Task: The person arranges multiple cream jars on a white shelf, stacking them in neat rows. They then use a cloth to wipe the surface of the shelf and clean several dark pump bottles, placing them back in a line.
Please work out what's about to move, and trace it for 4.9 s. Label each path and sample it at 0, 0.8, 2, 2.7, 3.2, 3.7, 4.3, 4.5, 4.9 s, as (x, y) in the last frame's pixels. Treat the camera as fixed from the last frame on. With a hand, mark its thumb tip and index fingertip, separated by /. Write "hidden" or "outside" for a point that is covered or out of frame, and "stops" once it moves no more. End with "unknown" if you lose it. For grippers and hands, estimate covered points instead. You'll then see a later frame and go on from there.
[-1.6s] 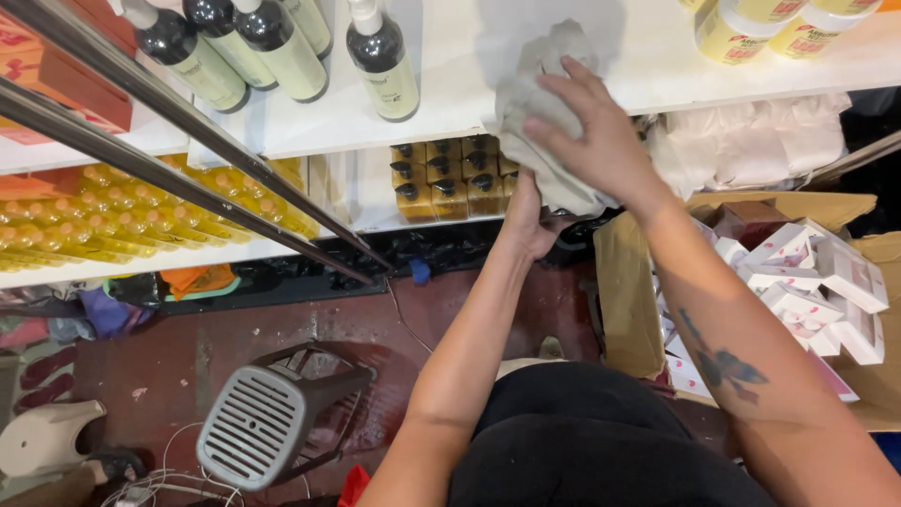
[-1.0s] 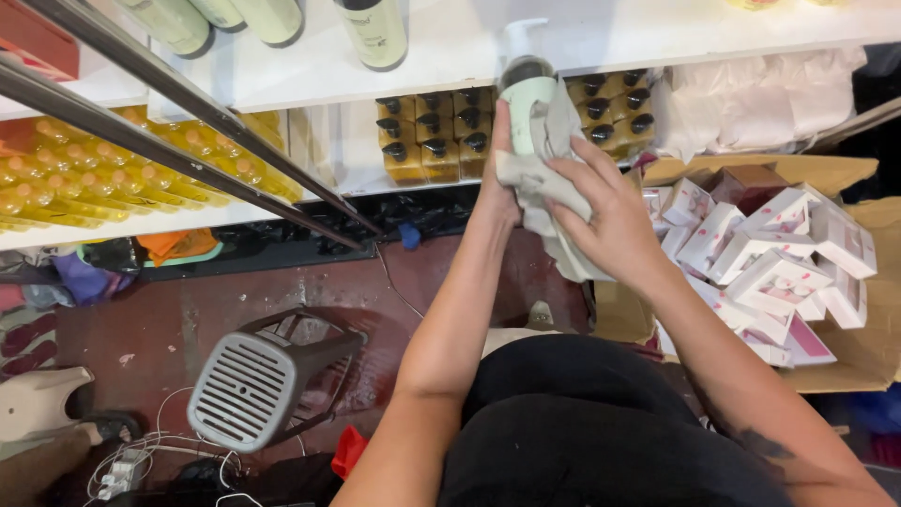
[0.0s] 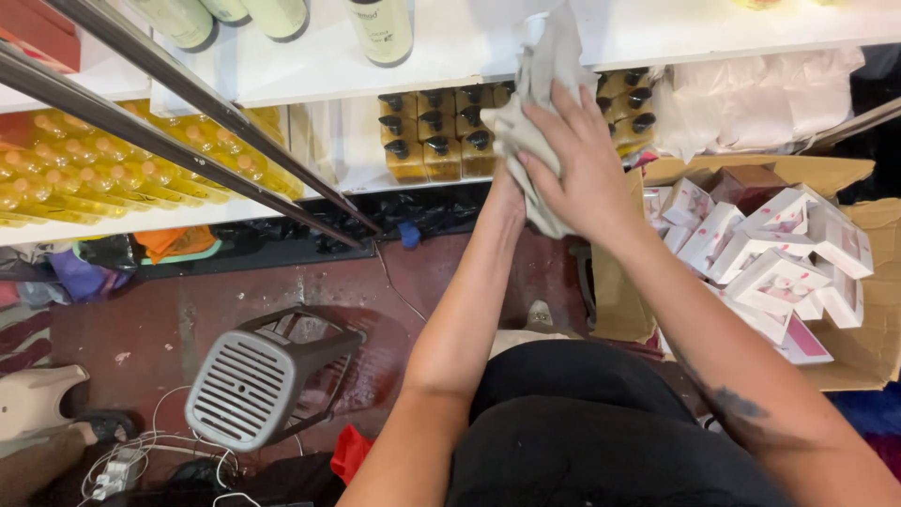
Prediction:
grey cleaning cloth: (538, 120) (525, 101) (640, 153) (675, 77) (583, 75) (490, 75) (498, 28) (512, 94) (586, 161)
dark pump bottle with green label: (532, 49) (555, 30) (633, 35) outside outside stops
dark pump bottle with green label: (380, 27) (380, 27) (380, 27) (380, 27) (380, 27) outside (522, 144) (509, 41) (536, 90)
left hand: (516, 102)/(548, 85) (529, 79)/(551, 57) (651, 83)/(577, 22) (659, 15)/outside (483, 51)/(431, 37) (420, 38)/outside (482, 80)/(523, 93) (485, 79)/(533, 76) (488, 71)/(553, 71)
right hand: (524, 158)/(531, 103) (534, 114)/(552, 49) (653, 116)/(630, 106) (695, 67)/(717, 36) (587, 74)/(625, 32) (494, 79)/(527, 28) (475, 69)/outside (506, 132)/(519, 74) (585, 183)/(584, 142)

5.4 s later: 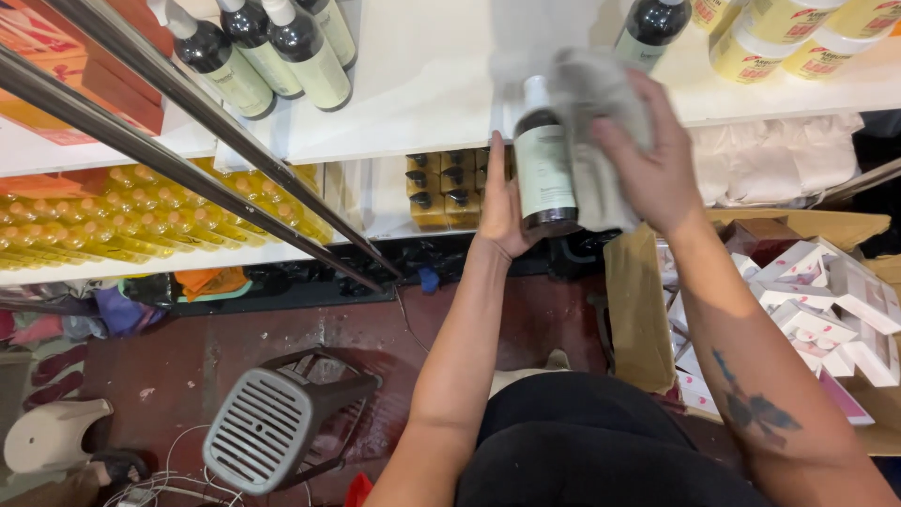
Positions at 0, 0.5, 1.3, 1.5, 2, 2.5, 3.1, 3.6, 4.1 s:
grey cleaning cloth: (598, 134) (521, 163) (645, 188) (605, 134) (520, 149) (598, 209) (519, 128) (542, 161) (690, 186)
dark pump bottle with green label: (543, 169) (525, 114) (535, 165) (542, 164) (521, 110) (536, 166) (535, 213) (550, 117) (554, 76)
left hand: (502, 140)/(564, 148) (512, 162)/(534, 154) (500, 136)/(553, 141) (508, 146)/(556, 145) (494, 159)/(537, 152) (515, 146)/(551, 150) (512, 153)/(551, 160) (523, 141)/(561, 137) (552, 87)/(519, 66)
right hand: (594, 132)/(613, 79) (515, 200)/(528, 149) (662, 175)/(663, 151) (600, 129)/(614, 83) (508, 185)/(524, 136) (606, 228)/(604, 189) (499, 153)/(518, 102) (541, 215)/(543, 164) (682, 185)/(712, 161)

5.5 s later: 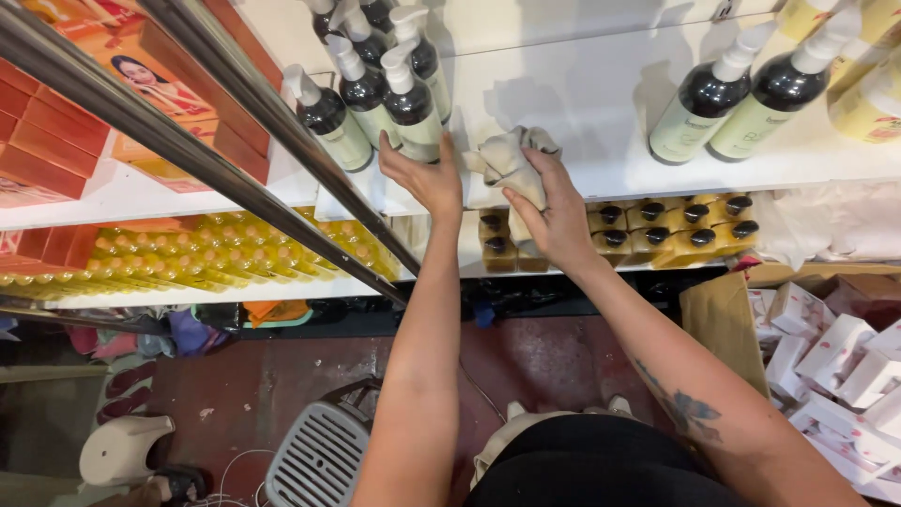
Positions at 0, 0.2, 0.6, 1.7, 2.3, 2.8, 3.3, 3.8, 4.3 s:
grey cleaning cloth: (510, 166) (506, 174) (572, 173) (693, 284) (633, 184) (645, 268) (761, 235) (628, 231) (660, 286)
dark pump bottle with green label: (414, 118) (419, 112) (470, 130) (634, 215) (657, 253) (613, 209) (650, 238) (634, 284) (639, 209)
left hand: (448, 135)/(382, 132) (452, 118)/(389, 112) (486, 135)/(439, 132) (606, 189)/(647, 197) (602, 206)/(665, 204) (577, 214)/(642, 205) (616, 207)/(662, 212) (611, 228)/(637, 218) (617, 220)/(666, 220)
right hand: (510, 194)/(529, 150) (505, 200)/(525, 156) (563, 176)/(591, 130) (692, 299)/(705, 255) (633, 199)/(643, 149) (643, 308)/(656, 262) (774, 230)/(776, 200) (618, 255)/(625, 209) (656, 320)/(654, 282)

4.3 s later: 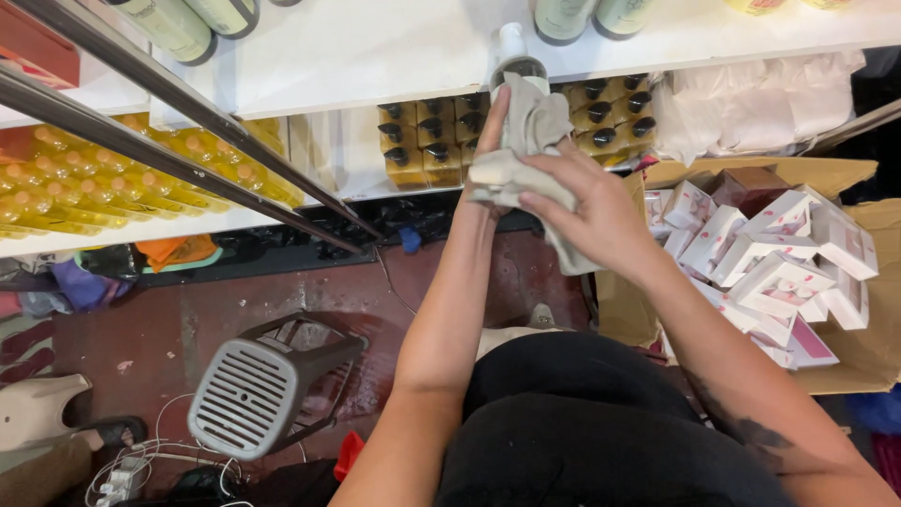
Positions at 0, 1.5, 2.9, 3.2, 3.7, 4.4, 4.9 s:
grey cleaning cloth: (528, 162) (493, 132) (546, 107) (463, 75) (344, 30) (418, 35) (453, 71)
dark pump bottle with green label: (518, 82) (521, 53) outside outside stops
left hand: (495, 97)/(550, 96) (493, 104)/(526, 81) (554, 21)/outside (461, 19)/outside outside outside (463, 74)/(498, 71)
right hand: (523, 199)/(523, 159) (495, 167)/(505, 116) (549, 118)/(570, 71) (469, 87)/(484, 36) (353, 37)/outside (422, 19)/outside (441, 77)/(474, 15)

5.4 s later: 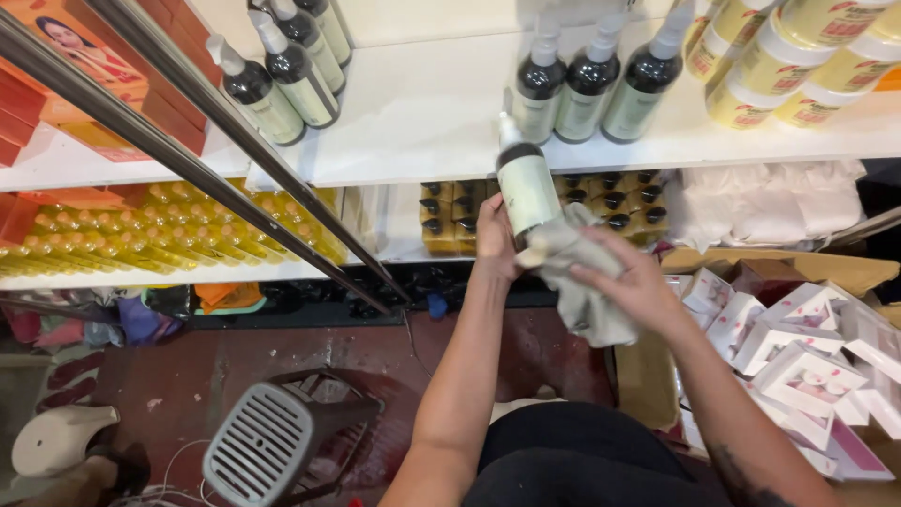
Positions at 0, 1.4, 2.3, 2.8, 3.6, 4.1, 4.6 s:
grey cleaning cloth: (580, 268) (502, 266) (480, 186) (515, 236) (492, 155) (552, 232) (491, 184)
dark pump bottle with green label: (527, 190) (502, 192) (492, 138) (504, 167) (511, 162) (515, 159) (505, 139)
left hand: (498, 188)/(541, 182) (479, 182)/(530, 192) (478, 186)/(516, 179) (479, 167)/(533, 176) (485, 164)/(522, 160) (495, 156)/(534, 161) (501, 178)/(513, 166)
right hand: (573, 273)/(575, 232) (509, 273)/(514, 227) (473, 203)/(483, 165) (518, 247)/(518, 213) (484, 179)/(490, 141) (549, 228)/(551, 199) (492, 210)/(502, 171)

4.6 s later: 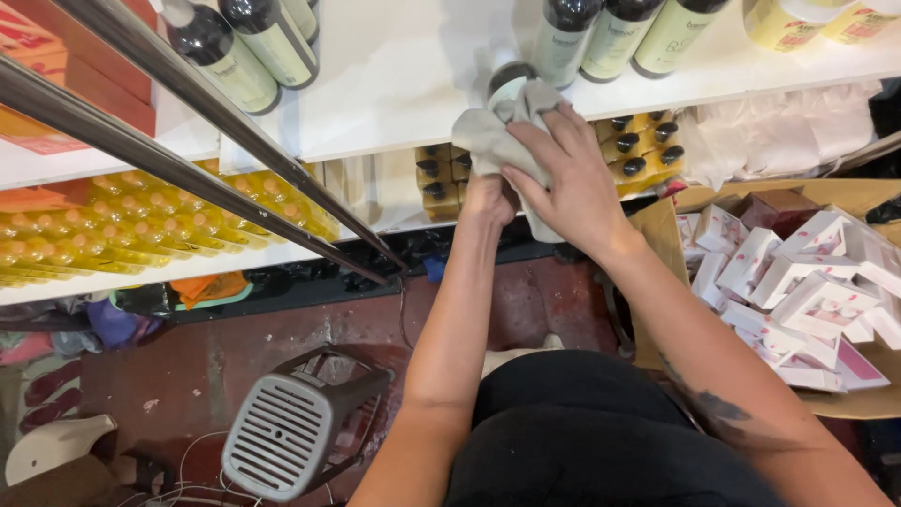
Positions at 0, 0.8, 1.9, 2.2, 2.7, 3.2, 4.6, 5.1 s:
grey cleaning cloth: (504, 141) (580, 139) (352, 125) (382, 110) (531, 87) (515, 89) (541, 97) (615, 50)
dark pump bottle with green label: (511, 87) (507, 2) stops
dark pump bottle with green label: (270, 39) (270, 39) (264, 26) (304, 29) (474, 96) (541, 163) (539, 148) (559, 112)
left hand: (505, 133)/(515, 119) (529, 41)/outside (290, 30)/(196, 12) (324, 39)/(251, 3) (437, 65)/(439, 67) (505, 103)/(551, 99) (502, 105)/(558, 99) (519, 93)/(570, 95)
right hand: (507, 172)/(516, 124) (578, 141)/(592, 106) (357, 139)/(359, 97) (383, 114)/(388, 72) (548, 47)/(549, 29) (503, 88)/(524, 37) (542, 113)/(544, 73) (642, 18)/(634, 2)

